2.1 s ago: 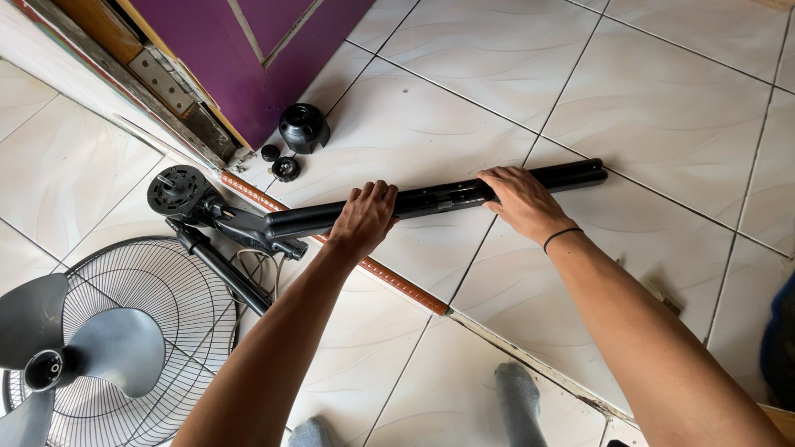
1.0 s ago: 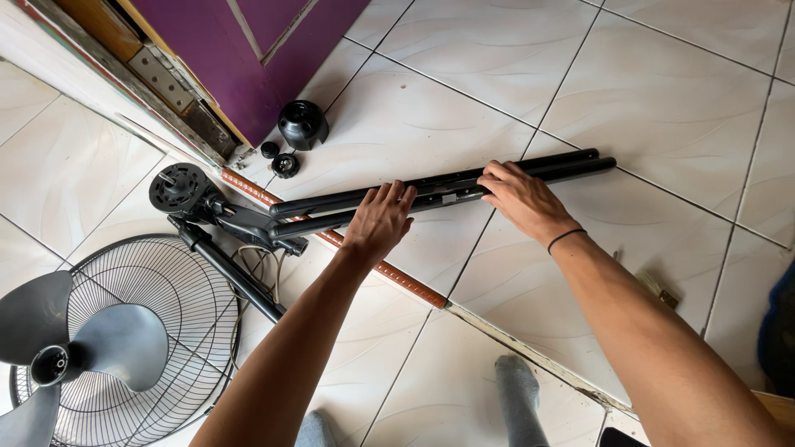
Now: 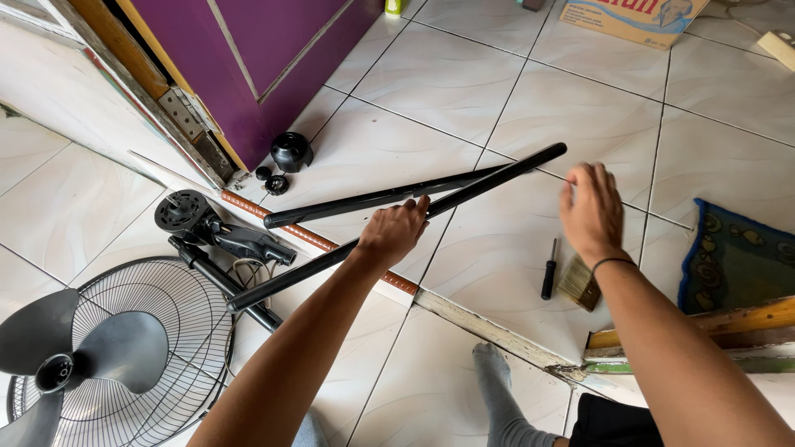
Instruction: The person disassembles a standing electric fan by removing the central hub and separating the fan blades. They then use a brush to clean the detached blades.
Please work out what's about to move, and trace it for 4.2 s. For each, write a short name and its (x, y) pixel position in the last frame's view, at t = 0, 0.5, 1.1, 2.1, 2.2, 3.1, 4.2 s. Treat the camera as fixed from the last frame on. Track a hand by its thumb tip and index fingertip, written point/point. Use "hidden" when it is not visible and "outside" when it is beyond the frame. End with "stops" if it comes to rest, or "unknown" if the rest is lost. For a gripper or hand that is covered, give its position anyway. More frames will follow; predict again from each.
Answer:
black fan base bar: (407, 221) (413, 211) (399, 168) (369, 166) (367, 170) (374, 186) (388, 180)
wide brush with pale bristles: (580, 283) (580, 282) (523, 90) (413, 67) (403, 58) (455, 40) (423, 50)
left hand: (426, 221)/(422, 195) (418, 219)/(409, 192) (412, 168)/(403, 145) (387, 163)/(369, 145) (387, 164)/(371, 146) (387, 191)/(378, 158) (405, 178)/(390, 127)
right hand: (566, 186)/(572, 181) (583, 294)/(598, 267) (522, 83)/(549, 69) (418, 69)/(437, 56) (412, 71)/(434, 56) (451, 48)/(465, 25) (442, 37)/(448, 42)

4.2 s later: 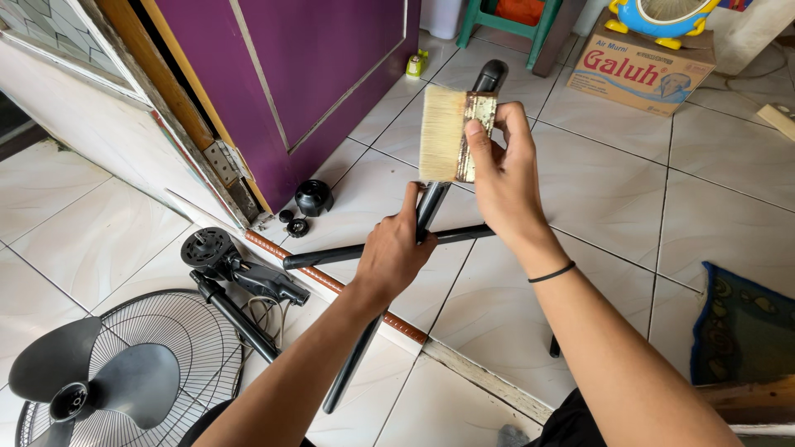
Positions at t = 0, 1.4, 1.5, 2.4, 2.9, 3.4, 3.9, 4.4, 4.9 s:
black fan base bar: (411, 238) (380, 221) (383, 229) (384, 239) (386, 245) (386, 244) (376, 235) stops
wide brush with pale bristles: (456, 135) (473, 134) (463, 136) (469, 130) (505, 117) (471, 138) (429, 182) (461, 139) (489, 128)
left hand: (428, 238)/(416, 190) (381, 224)/(392, 164) (387, 231)/(393, 174) (394, 237)/(405, 188) (409, 246)/(406, 196) (401, 245)/(403, 194) (386, 234)/(390, 178) (379, 232)/(391, 182) (377, 232)/(389, 193)
right hand: (472, 123)/(477, 125) (471, 146)/(497, 138) (465, 139)/(486, 128) (477, 130)/(491, 119) (499, 114)/(515, 108) (468, 132)/(487, 117) (434, 176)/(457, 163) (460, 132)/(481, 134) (481, 128)/(501, 122)

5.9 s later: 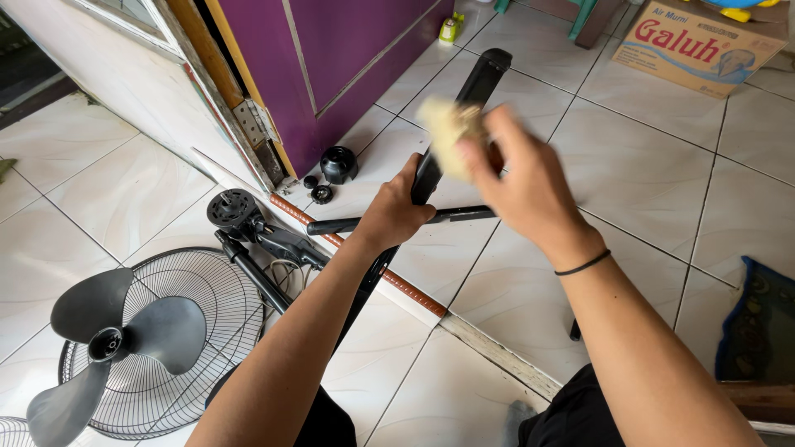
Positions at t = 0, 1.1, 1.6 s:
wide brush with pale bristles: (453, 135) (477, 111) (461, 145)
right hand: (467, 140)/(486, 129) (475, 109)/(499, 100) (472, 145)/(499, 135)

